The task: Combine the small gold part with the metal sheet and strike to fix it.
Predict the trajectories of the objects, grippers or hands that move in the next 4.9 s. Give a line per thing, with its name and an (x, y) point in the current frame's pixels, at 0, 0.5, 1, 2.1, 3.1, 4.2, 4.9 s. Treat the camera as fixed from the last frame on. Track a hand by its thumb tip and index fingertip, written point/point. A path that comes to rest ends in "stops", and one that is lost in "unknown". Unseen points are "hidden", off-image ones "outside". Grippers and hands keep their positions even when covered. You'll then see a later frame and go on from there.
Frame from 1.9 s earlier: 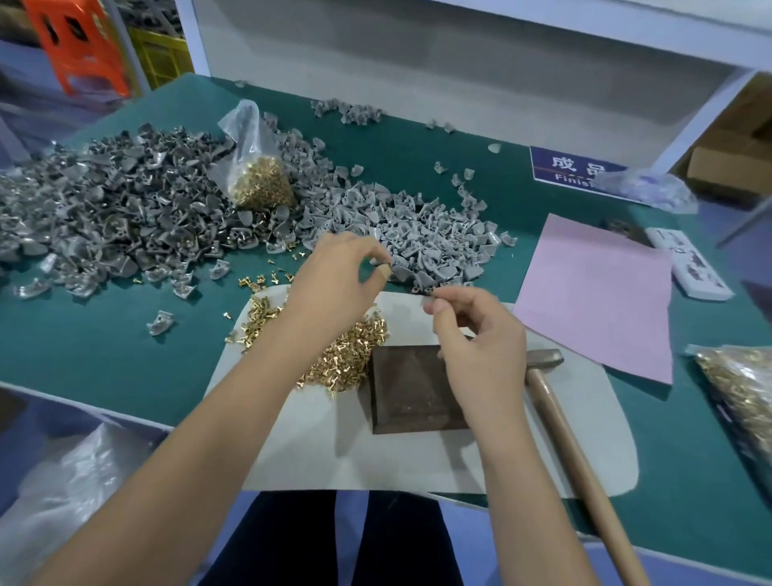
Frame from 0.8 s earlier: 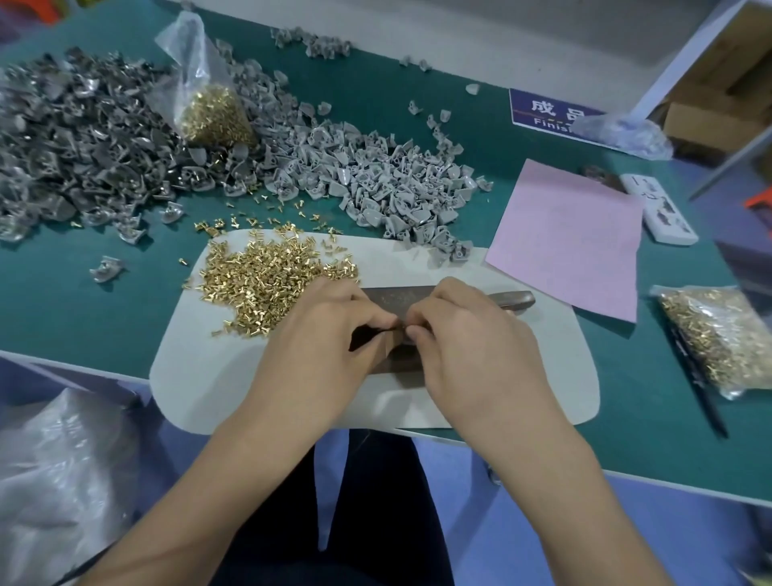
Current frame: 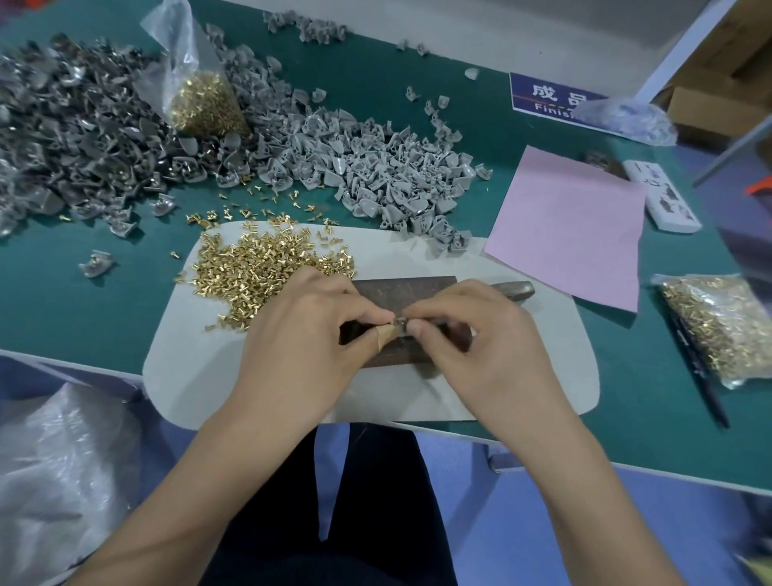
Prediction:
wooden-handled hammer: (516, 292) (536, 306) (449, 320) (460, 312) (514, 340) stops
small grey metal piece: (401, 326) (404, 326) (406, 325) (405, 324) (231, 300) hidden (95, 256)
small gold rivet: (401, 321) (406, 323) (404, 324) (403, 323) (210, 286) hidden hidden
left hand: (397, 332)/(394, 320) (396, 333)/(393, 322) (391, 331)/(392, 321) (390, 333)/(392, 322) (206, 308)/(204, 294) (158, 265)/(180, 223) (162, 251)/(167, 258)
right hand: (418, 319)/(406, 317) (545, 326)/(530, 335) (469, 333)/(449, 310) (482, 324)/(456, 311) (227, 300)/(217, 294) (192, 254)/(192, 256) (193, 251)/(191, 250)

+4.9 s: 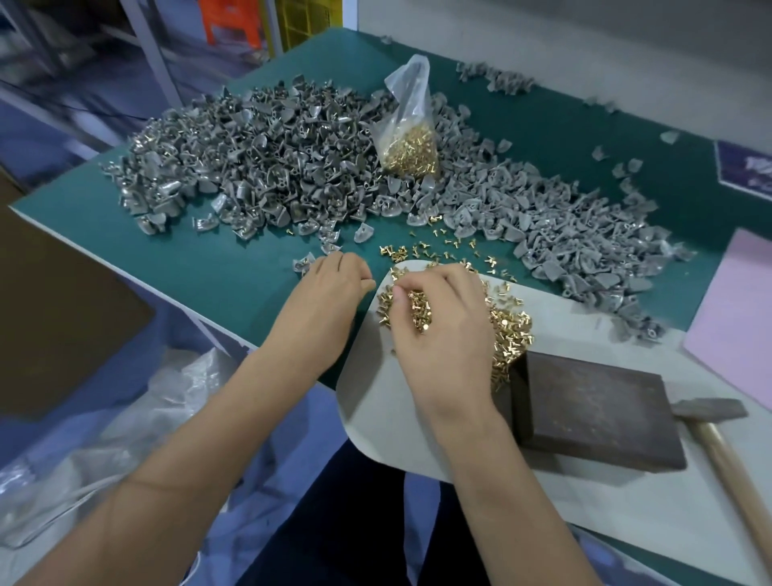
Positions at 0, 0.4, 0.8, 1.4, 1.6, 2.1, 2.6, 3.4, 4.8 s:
small grey metal piece: hidden hidden hidden hidden hidden hidden hidden (617, 371) (576, 406)
left hand: (364, 279)/(364, 284) (310, 271)/(317, 277) (313, 279)/(323, 286) (470, 323)/(464, 345) (496, 337)/(504, 330) (671, 337)/(681, 308) (668, 337)/(659, 313) (631, 380)/(644, 380) (575, 408)/(576, 397)
right hand: (402, 290)/(401, 288) (363, 289)/(364, 285) (341, 282)/(347, 287) (528, 307)/(526, 312) (627, 338)/(627, 340) (747, 391)/(740, 388) (732, 390)/(726, 383) (729, 400)/(719, 393) (591, 402)/(579, 405)

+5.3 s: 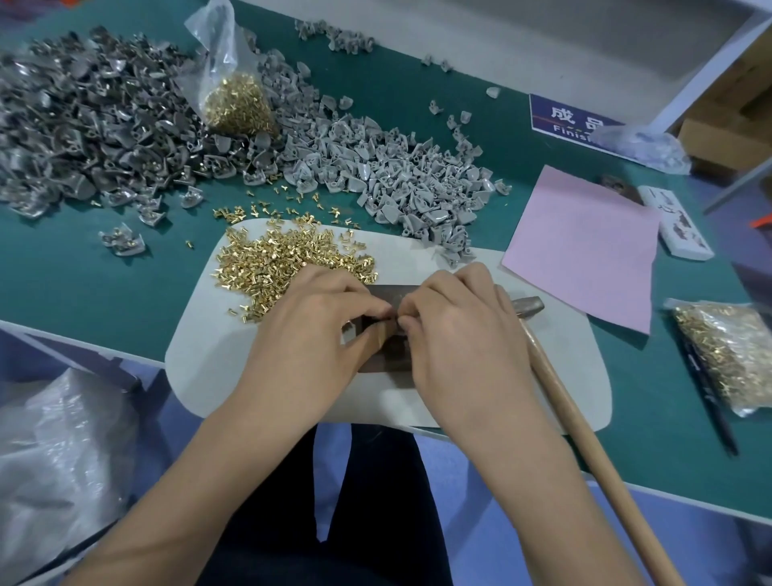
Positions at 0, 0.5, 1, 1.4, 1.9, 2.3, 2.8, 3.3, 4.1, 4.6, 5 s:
wooden-handled hammer: (572, 417) (572, 417) (564, 306) (494, 299) (480, 311) (471, 313) (517, 296) (590, 443) (561, 386) stops
dark metal block: (392, 329) (392, 329) (392, 329) (392, 329) (392, 329) (392, 329) (392, 329) (418, 328) (424, 334) stops
small grey metal piece: (396, 324) (405, 324) (408, 325) (408, 325) (409, 325) (408, 323) (406, 325) (406, 324) (151, 288) (139, 282) (130, 276)
left hand: (390, 327)/(392, 312) (393, 323)/(393, 316) (400, 323)/(400, 319) (398, 325)/(396, 316) (402, 322)/(397, 315) (393, 322)/(394, 315) (398, 325)/(393, 317) (394, 322)/(396, 310) (131, 292)/(124, 300) (164, 244)/(165, 229) (190, 225)/(188, 232)
right hand: (408, 321)/(405, 322) (456, 304)/(454, 286) (573, 319)/(547, 338) (499, 318)/(481, 296) (493, 328)/(482, 296) (481, 330)/(464, 304) (527, 317)/(513, 281) (492, 317)/(479, 322) (213, 292)/(210, 289) (174, 269)/(190, 273) (225, 252)/(241, 258)

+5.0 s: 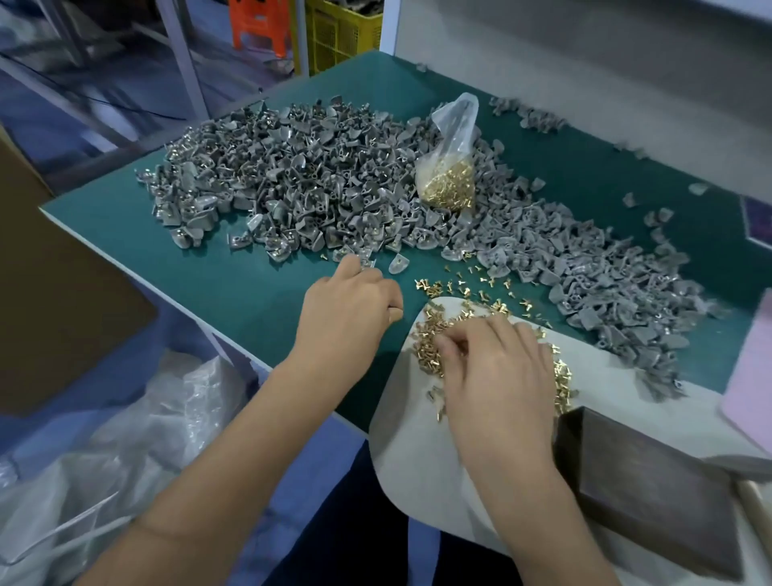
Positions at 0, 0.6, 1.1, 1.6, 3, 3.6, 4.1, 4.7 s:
heap of light grey metal pieces: (627, 296) (627, 296) (627, 296) (638, 304) (610, 312) (653, 338) (623, 340) (619, 343)
left hand: (405, 299)/(396, 302) (527, 373)/(533, 371) (663, 369)/(661, 340) (728, 317)/(687, 261) (674, 262)/(668, 265) (689, 303)/(680, 309) (690, 268)/(690, 269) (665, 289)/(676, 305)
right hand: (442, 339)/(449, 345) (625, 375)/(629, 381) outside (725, 367)/(733, 365) (713, 257)/(697, 289) (743, 295)/(721, 327) (770, 291)/(739, 313) (704, 288)/(711, 323)

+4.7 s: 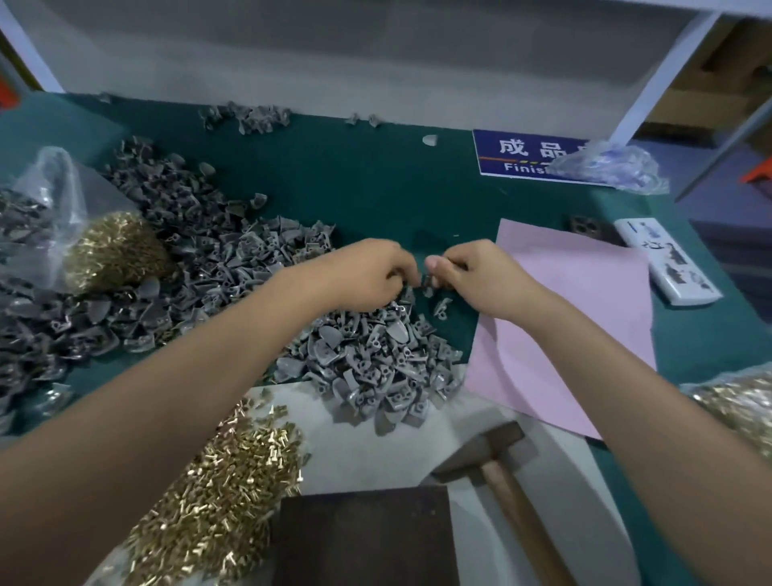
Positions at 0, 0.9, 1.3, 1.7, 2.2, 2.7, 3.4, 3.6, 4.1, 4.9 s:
wooden-handled hammer: (519, 514) (519, 514) (519, 514) (519, 514) (519, 514) (489, 439) (593, 516) outside stops
dark metal block: (364, 544) (364, 544) (364, 544) (364, 544) (364, 544) (364, 544) (364, 544) (364, 544) (364, 544) (381, 582)
heap of light grey metal pieces: (374, 350) (410, 405) (410, 396) (396, 417) (385, 428) (367, 386) (365, 428) stops
left hand: (394, 275)/(416, 282) (391, 372)/(428, 361) (403, 402)/(429, 388) (385, 478)/(413, 458) (373, 489)/(405, 478) (438, 407)/(467, 402) (503, 441)/(482, 417) (494, 430)/(481, 413) outside outside
right hand: (428, 257)/(444, 290) (481, 304)/(480, 353) (423, 307)/(434, 349) (434, 346)/(443, 392) (528, 386)/(491, 435) (504, 518)/(495, 517) (613, 546)/outside (580, 572)/outside outside outside

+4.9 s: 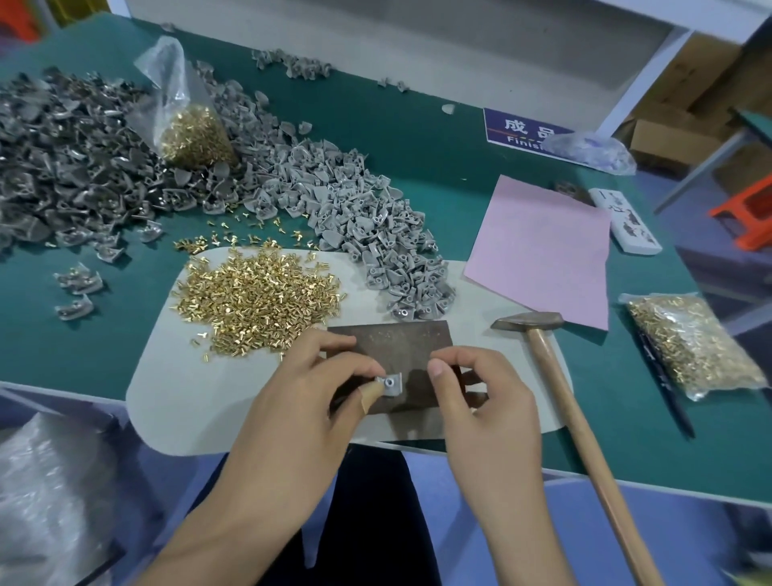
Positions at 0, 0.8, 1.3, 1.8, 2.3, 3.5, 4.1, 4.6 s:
wooden-handled hammer: (579, 429) (579, 429) (579, 429) (579, 429) (565, 350) (455, 381) (536, 366) (574, 474)
small grey metal piece: (390, 384) (388, 369) (390, 369) (396, 371) (404, 365) (398, 371) stops
small gold rivet: hidden (388, 362) (389, 364) (397, 368) (406, 361) hidden (401, 367) (402, 373)
left hand: (378, 386)/(387, 379) (385, 366)/(388, 357) (386, 372)/(390, 360) (388, 373)/(390, 364) (397, 369)/(390, 363) (392, 366)/(389, 357) (392, 369)/(389, 356) (391, 375)/(390, 357)
right hand: (436, 362)/(432, 360) (396, 363)/(390, 370) (396, 369)/(389, 371) (419, 351)/(414, 337) (576, 360)/(561, 374) (472, 392)/(449, 353) (539, 395)/(525, 336) (449, 381)/(443, 379)

